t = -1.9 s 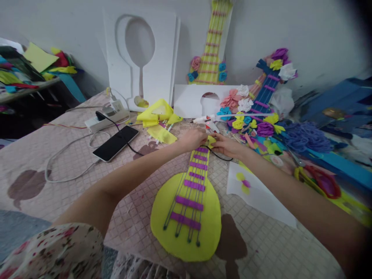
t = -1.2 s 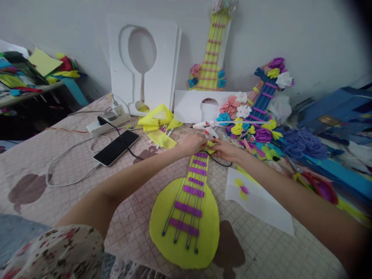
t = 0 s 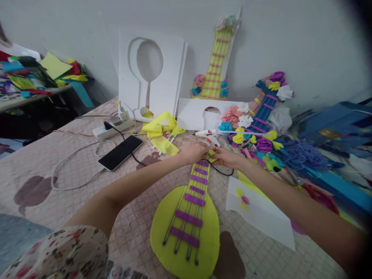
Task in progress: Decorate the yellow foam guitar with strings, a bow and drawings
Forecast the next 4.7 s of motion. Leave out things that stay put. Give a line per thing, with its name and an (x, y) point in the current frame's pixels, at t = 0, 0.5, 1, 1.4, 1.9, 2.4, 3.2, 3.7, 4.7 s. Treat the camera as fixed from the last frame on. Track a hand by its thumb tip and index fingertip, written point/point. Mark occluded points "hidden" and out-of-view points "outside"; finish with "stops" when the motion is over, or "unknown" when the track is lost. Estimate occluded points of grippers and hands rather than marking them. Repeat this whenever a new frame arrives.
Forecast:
left hand: (205, 155)/(205, 157) (205, 153)/(205, 155) (204, 153)/(205, 155) (195, 145)/(197, 144) (194, 149)/(195, 151) (197, 154)/(192, 153) (194, 152)/(196, 152) (195, 152)/(196, 150) (195, 152)/(193, 151)
right hand: (210, 159)/(209, 152) (211, 158)/(209, 151) (207, 153)/(205, 149) (204, 152)/(202, 149) (204, 153)/(202, 149) (201, 151)/(199, 154) (200, 149)/(197, 151) (201, 149)/(197, 152) (215, 149)/(211, 147)

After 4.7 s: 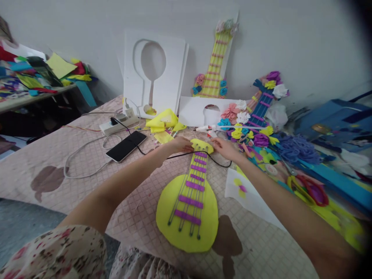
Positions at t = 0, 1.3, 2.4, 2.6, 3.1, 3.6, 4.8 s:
left hand: (196, 145)/(194, 145) (193, 254)/(197, 243) (190, 255)/(196, 253) (190, 255)/(196, 254) (190, 255)/(196, 254) (182, 252)/(190, 249) (167, 232)/(176, 219)
right hand: (215, 143)/(211, 142) (202, 241)/(198, 242) (227, 250)/(221, 249) (218, 267)/(210, 254) (200, 267)/(196, 242) (197, 265)/(195, 243) (176, 258)/(175, 239)

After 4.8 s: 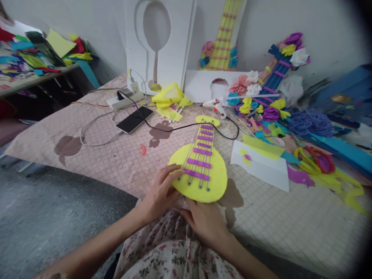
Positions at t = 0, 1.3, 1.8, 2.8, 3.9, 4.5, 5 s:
yellow foam guitar with purple frets: (199, 161) (197, 159) (197, 159) (185, 158) (177, 156) stops
small yellow crepe paper piece: (170, 113) (170, 113) (170, 113) (170, 113) (170, 113) (174, 106) (161, 91)
left hand: (176, 186)/(185, 174) (172, 182)/(182, 174) (168, 166)/(168, 156) (156, 165)/(161, 158) (172, 123)/(177, 119) (177, 111)/(179, 107) (165, 95)/(166, 95)
right hand: (184, 209)/(183, 197) (216, 210)/(207, 201) (225, 186)/(224, 170) (215, 175)/(212, 164) (206, 167)/(200, 167) stops

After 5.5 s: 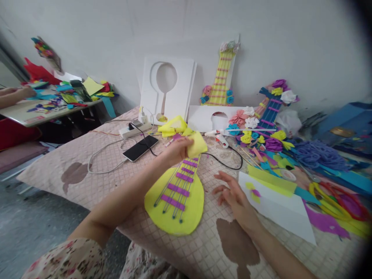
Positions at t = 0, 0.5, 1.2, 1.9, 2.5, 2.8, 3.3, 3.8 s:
small yellow crepe paper piece: (197, 145) (218, 189) (216, 194) (220, 186) (213, 193) (208, 192) stops
small purple paper square: (177, 137) (177, 137) (177, 137) (177, 137) (177, 137) (177, 137) (219, 160) (226, 188)
left hand: (195, 141)/(192, 142) (213, 167)/(209, 165) (174, 137)/(176, 135) (201, 154)/(200, 151) (181, 137)/(181, 135) (181, 135)/(180, 136) (213, 156)/(209, 156) (196, 150)/(193, 145)
right hand: (223, 190)/(219, 176) (222, 188)/(220, 187) (219, 189)/(216, 184) (224, 185)/(222, 184) (222, 190)/(221, 182) (221, 192)/(219, 186) (233, 187)/(227, 177) (227, 188)/(228, 191)

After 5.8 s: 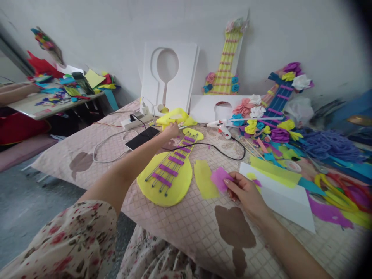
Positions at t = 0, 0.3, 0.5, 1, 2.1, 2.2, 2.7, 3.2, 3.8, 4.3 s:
bunch of white markers: hidden (179, 121) (179, 124) (176, 125) (192, 151) (193, 149) (194, 150) (195, 151) (198, 146) (190, 136)
white marker with orange band: hidden hidden hidden hidden hidden hidden (199, 152) (202, 155) (214, 147) (210, 140)
right hand: (224, 179)/(226, 183) (225, 179)/(227, 181) (223, 181)/(224, 180) (226, 178)/(223, 176) (205, 151)/(206, 157) (206, 151)/(206, 155) (208, 150)/(209, 153) (208, 151)/(209, 150) (227, 138)/(228, 141) (221, 132)/(221, 136)

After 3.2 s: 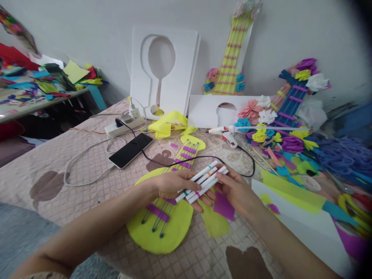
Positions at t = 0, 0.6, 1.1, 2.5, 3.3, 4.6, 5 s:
bunch of white markers: (201, 181) (205, 174) (194, 158) (161, 138) (166, 144) stops
white marker with orange band: (208, 181) (223, 166) (217, 157) (211, 129) (202, 134) stops
left hand: (207, 191)/(215, 192) (203, 191)/(202, 191) (198, 165)/(194, 171) (168, 143)/(169, 156) (171, 148)/(174, 161) stops
right hand: (216, 174)/(216, 170) (240, 156)/(241, 159) (233, 149)/(232, 153) (201, 128)/(200, 131) (194, 135)/(194, 137) stops

